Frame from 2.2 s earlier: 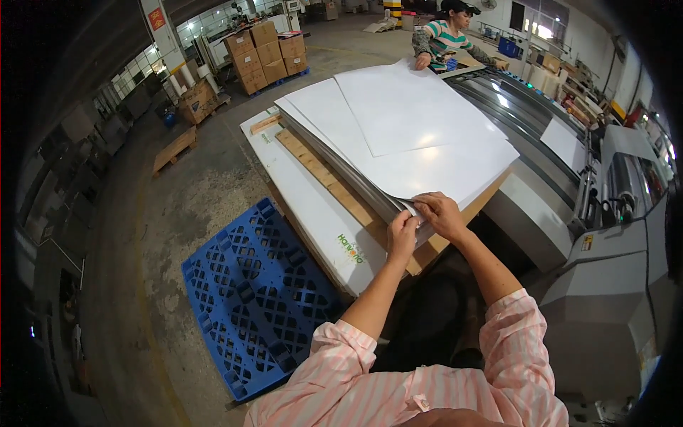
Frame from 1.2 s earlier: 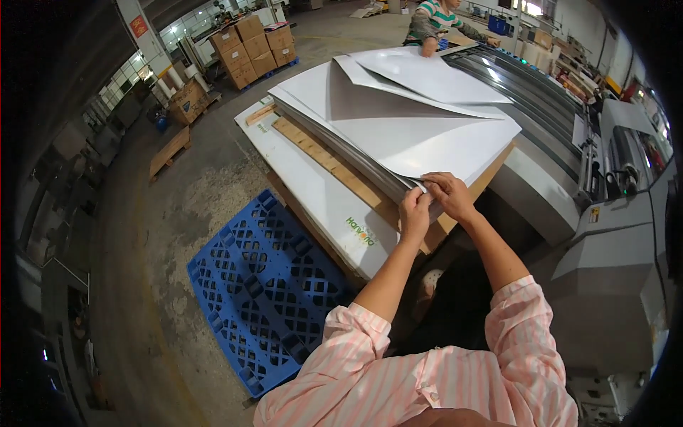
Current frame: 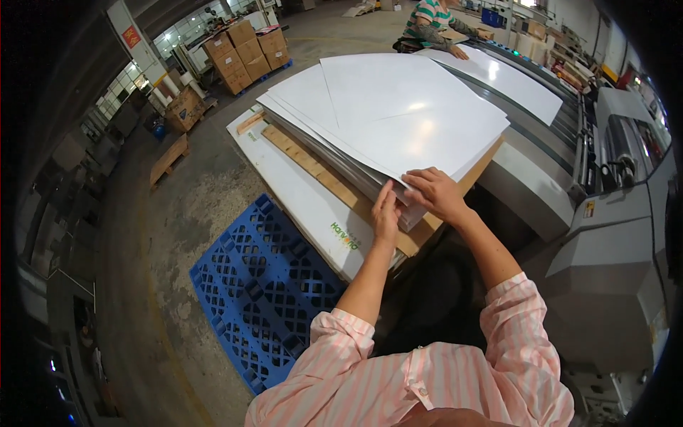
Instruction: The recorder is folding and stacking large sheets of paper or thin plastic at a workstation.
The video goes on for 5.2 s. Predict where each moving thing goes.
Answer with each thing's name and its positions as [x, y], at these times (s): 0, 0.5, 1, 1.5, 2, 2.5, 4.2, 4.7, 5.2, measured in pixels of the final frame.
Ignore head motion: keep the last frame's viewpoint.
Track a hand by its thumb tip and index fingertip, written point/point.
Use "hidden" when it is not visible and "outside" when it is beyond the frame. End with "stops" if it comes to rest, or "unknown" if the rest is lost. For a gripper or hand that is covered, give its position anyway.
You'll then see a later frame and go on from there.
left hand: [393, 192]/[392, 180] [398, 191]/[380, 177] [396, 198]/[381, 187] [388, 192]/[387, 184] [388, 190]/[390, 185] [396, 196]/[393, 189] [405, 214]/[403, 199] [406, 197]/[399, 183] [385, 181]/[377, 179]
right hand: [410, 192]/[408, 179] [415, 189]/[415, 182] [422, 154]/[416, 160] [409, 186]/[410, 182] [405, 189]/[410, 187] [417, 154]/[413, 153] [409, 172]/[406, 173] [409, 168]/[406, 165] [409, 167]/[406, 167]

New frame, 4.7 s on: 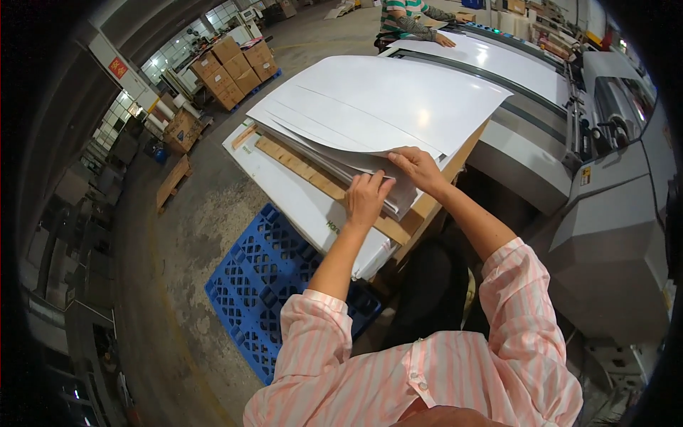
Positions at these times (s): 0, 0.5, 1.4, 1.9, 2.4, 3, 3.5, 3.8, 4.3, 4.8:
stack of large glossy white sheets: [378, 107] [379, 108] [365, 113] [382, 113] [400, 114] [400, 109] [390, 112] [394, 112] stops
left hand: [393, 187]/[385, 175] [373, 175]/[366, 174] [384, 184]/[388, 192] [374, 181]/[376, 182] [373, 173]/[376, 174] [373, 162]/[375, 163] [372, 160]/[374, 161] [376, 161]/[377, 162] [379, 158]/[378, 158] [384, 149]/[384, 150]
right hand: [391, 158]/[389, 156] [391, 158]/[390, 159] [388, 186]/[386, 177] outside unknown

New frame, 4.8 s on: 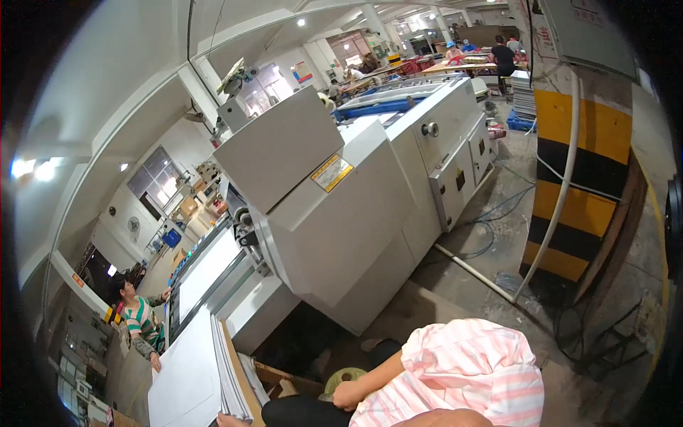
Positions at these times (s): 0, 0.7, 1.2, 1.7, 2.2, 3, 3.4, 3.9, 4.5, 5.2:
stack of large glossy white sheets: [192, 379] [198, 368] [199, 371] [195, 377] [195, 375] [193, 386] [189, 397] [183, 404] [182, 409] [181, 409]
left hand: [215, 402]/[218, 403] [199, 382]/[203, 384] [197, 385]/[202, 387] [200, 395]/[205, 398] [199, 386]/[205, 390] [214, 420]/[225, 424] [226, 414]/[230, 412] [227, 412]/[230, 408] [218, 416]/[218, 409] [220, 412]/[220, 412]
right hand: [347, 410]/[346, 405] [341, 419]/[335, 417] outside [351, 426]/outside [351, 423]/[349, 423] [345, 412]/[347, 414] [293, 390]/[296, 393] [224, 405]/[218, 404] [218, 399]/[219, 396] [194, 392]/[195, 390]

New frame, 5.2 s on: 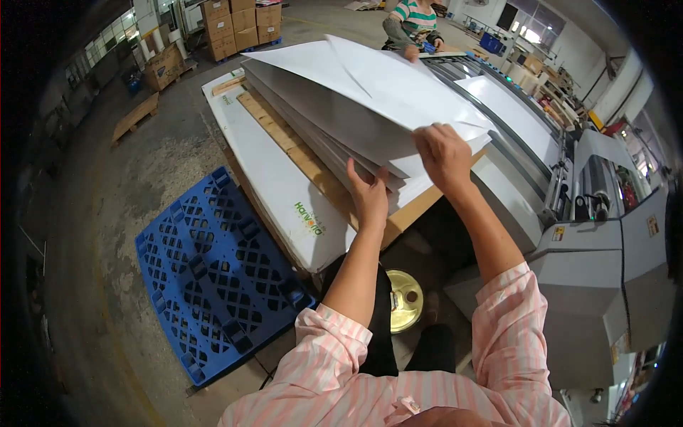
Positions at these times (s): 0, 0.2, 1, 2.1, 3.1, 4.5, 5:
left hand: [380, 168]/[375, 162] [388, 174]/[394, 180] [377, 166]/[361, 160] [384, 171]/[381, 171] [388, 179]/[385, 168] [387, 169]/[394, 175] [391, 176]/[397, 183]
right hand: [418, 138]/[422, 139] [410, 161]/[414, 162] [411, 160]/[412, 161] [418, 128]/[427, 136] [418, 151]/[419, 152] [406, 173]/[405, 159] [404, 156]/[403, 153]

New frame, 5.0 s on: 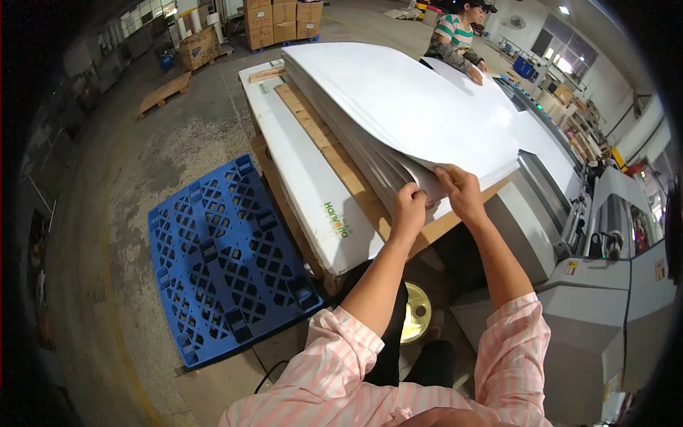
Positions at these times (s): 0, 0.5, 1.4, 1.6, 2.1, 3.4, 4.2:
stack of large glossy white sheets: [403, 109] [405, 110] [411, 115] [412, 114] [453, 136] [450, 135] [411, 107]
left hand: [423, 189]/[428, 197] [424, 188]/[423, 178] [408, 180]/[414, 179] [413, 181]/[407, 175] [402, 169]/[405, 170] [389, 170]/[388, 166] [419, 193]/[425, 188]
right hand: [440, 172]/[438, 169] [462, 144]/[451, 147] [424, 188]/[428, 185] [425, 181]/[424, 183] [413, 183]/[420, 180] [410, 181]/[415, 179] [444, 175]/[444, 171]

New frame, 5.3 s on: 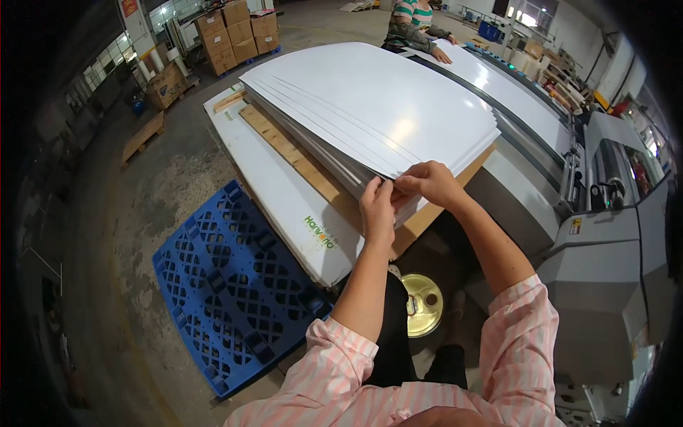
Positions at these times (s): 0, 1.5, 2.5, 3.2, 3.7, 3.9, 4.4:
left hand: [384, 180]/[393, 178] [385, 180]/[384, 173] [372, 184]/[369, 174] [368, 185]/[360, 172] [381, 182]/[378, 176] [386, 181]/[384, 175] [389, 186]/[391, 176]
right hand: [402, 183]/[405, 181] [406, 177]/[405, 172] [410, 162]/[418, 165] [393, 200]/[403, 193] [399, 184]/[402, 185] [400, 178]/[401, 182] [414, 162]/[414, 159]

